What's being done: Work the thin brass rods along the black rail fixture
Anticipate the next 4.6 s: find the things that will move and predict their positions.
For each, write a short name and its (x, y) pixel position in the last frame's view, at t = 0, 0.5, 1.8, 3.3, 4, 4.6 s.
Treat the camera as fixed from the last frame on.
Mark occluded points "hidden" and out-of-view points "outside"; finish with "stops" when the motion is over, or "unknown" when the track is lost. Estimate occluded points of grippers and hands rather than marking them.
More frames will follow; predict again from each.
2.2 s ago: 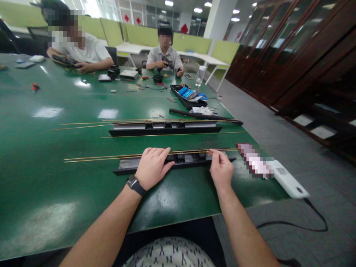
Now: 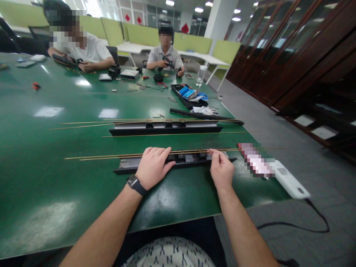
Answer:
thin brass rod: (175, 154) (177, 154) (184, 152) (193, 151) (197, 151) (200, 152)

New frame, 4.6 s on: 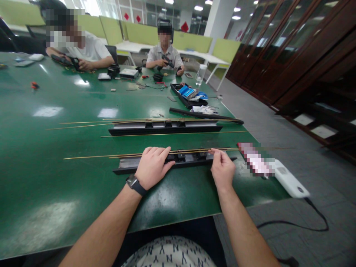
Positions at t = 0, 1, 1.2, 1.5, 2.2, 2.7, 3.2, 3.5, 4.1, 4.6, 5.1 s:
thin brass rod: (200, 151) (205, 151) (205, 151) (206, 151) (209, 151) (211, 150) (214, 150) (216, 150) (216, 150) stops

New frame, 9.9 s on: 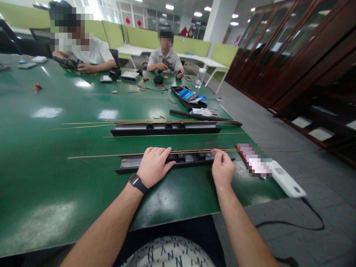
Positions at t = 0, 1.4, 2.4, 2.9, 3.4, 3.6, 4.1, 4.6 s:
thin brass rod: (221, 151) (217, 151) (214, 151) (211, 151) (210, 151) (208, 151) (206, 151) (203, 151)

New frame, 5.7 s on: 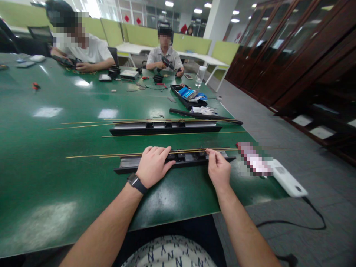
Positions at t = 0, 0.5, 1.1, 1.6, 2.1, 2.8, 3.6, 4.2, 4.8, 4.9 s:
thin brass rod: (192, 151) (188, 152) (184, 152) (179, 152) (175, 153) (172, 154) (164, 154) (160, 155) (156, 155) (155, 155)

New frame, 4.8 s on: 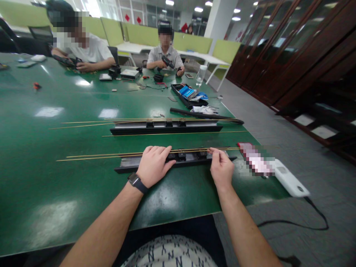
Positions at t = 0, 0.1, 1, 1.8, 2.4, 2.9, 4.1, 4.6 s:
thin brass rod: (157, 154) (156, 154) (150, 154) (144, 155) (143, 155) (140, 155) (128, 157) (126, 157)

